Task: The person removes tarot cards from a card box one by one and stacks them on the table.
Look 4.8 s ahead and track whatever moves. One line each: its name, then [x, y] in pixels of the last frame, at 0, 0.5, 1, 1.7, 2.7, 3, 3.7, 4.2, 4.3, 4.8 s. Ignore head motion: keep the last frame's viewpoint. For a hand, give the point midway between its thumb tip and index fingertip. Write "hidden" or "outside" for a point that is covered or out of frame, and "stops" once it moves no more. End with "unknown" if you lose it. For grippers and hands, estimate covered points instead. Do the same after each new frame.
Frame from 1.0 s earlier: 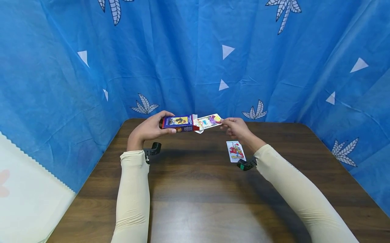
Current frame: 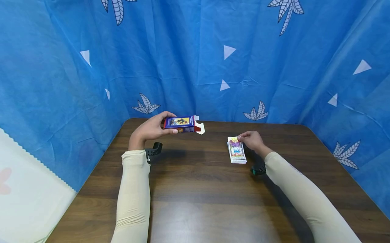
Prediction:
red-robed figure tarot card: hidden hidden hidden [197, 124] [201, 125] [205, 122] [229, 129] [235, 144] [235, 146] [235, 150]
right hand: [240, 138] [239, 143] [222, 130] [196, 129] [208, 128] [217, 125] [231, 118] [237, 132] [237, 135] [237, 140]

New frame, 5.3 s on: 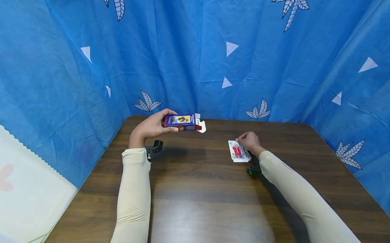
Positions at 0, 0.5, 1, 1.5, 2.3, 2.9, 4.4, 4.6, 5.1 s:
yellow tarot card: [198, 122] [198, 122] [199, 122] [202, 124] [227, 129] [238, 148] [236, 153] stops
right hand: [239, 141] [219, 125] [201, 128] [204, 130] [236, 122] [241, 138] [199, 128] [199, 129] [203, 131]

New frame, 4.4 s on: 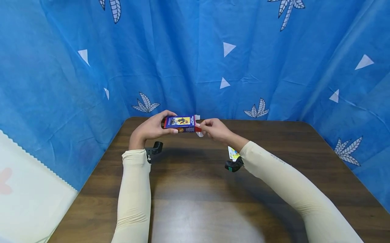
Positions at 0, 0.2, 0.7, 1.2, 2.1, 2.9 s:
blue tarot card box: [180, 124] [181, 124] [181, 124] [179, 124] [179, 123] [184, 135]
white card with printed text: hidden hidden [199, 124] [204, 125] [239, 145] [238, 150]
left hand: [176, 124] [177, 124] [176, 124] [175, 124] [175, 123] [180, 134]
right hand: [198, 129] [197, 130] [201, 132] [214, 131] [239, 135] [240, 144]

